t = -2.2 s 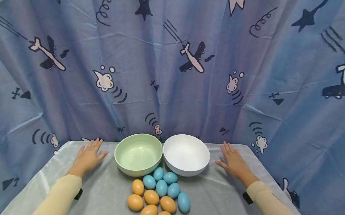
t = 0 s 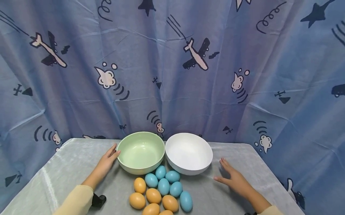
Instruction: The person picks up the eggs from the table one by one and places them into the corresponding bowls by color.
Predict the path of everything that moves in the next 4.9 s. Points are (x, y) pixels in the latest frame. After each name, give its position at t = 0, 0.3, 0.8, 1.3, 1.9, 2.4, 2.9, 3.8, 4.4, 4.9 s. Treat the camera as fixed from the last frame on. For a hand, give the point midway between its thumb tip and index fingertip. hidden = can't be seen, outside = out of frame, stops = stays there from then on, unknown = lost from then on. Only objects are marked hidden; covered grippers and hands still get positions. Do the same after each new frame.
blue egg: (186, 201) (186, 201) (186, 201) (186, 201) (186, 201) (186, 201) (185, 201) (186, 201) (186, 193) (186, 183)
right hand: (222, 168) (222, 168) (213, 176) (204, 185) (197, 189) (193, 192) (191, 194) (191, 198) (192, 190) (191, 180)

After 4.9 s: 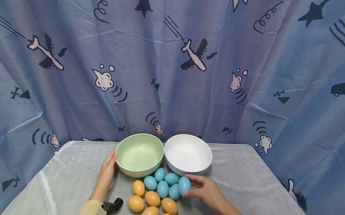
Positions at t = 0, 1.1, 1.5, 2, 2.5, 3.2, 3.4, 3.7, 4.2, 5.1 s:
blue egg: (184, 186) (181, 157) (180, 153) (179, 151) (177, 151) (176, 152) (176, 154) (176, 156) (175, 158) (176, 160)
right hand: (190, 182) (187, 154) (186, 150) (185, 149) (183, 148) (183, 151) (182, 151) (182, 153) (182, 155) (182, 157)

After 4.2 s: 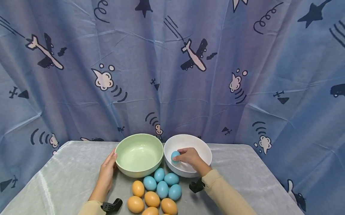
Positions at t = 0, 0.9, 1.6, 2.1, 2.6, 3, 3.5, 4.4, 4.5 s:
blue egg: (176, 157) (177, 160) (186, 156) stops
right hand: (181, 155) (182, 157) (185, 150) (186, 154) (184, 167) (183, 175) (185, 185) (184, 188) (184, 188)

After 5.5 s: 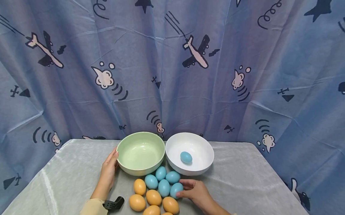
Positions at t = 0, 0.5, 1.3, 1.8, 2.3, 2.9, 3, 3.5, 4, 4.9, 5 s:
blue egg: (177, 191) (176, 191) (176, 191) (177, 189) (177, 185) (178, 176) (179, 173) (181, 161) (182, 157) stops
right hand: (183, 186) (181, 188) (181, 189) (182, 186) (183, 182) (184, 172) (185, 170) (188, 158) (188, 153) stops

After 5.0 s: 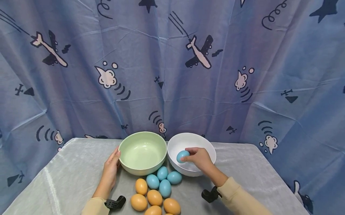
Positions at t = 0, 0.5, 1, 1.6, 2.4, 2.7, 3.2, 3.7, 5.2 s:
right hand: (188, 154) (189, 154) (188, 157) (188, 159) (193, 150) (190, 159) (189, 173) (185, 185) (179, 201)

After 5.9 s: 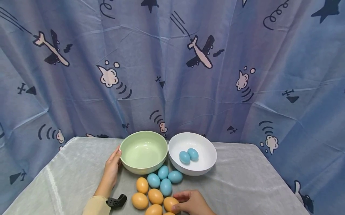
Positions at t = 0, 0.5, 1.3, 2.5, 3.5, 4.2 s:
orange egg: (171, 205) (169, 194) (151, 163) (139, 150) (136, 157) (137, 160)
right hand: (178, 201) (174, 190) (158, 160) (146, 148) (142, 155) (143, 158)

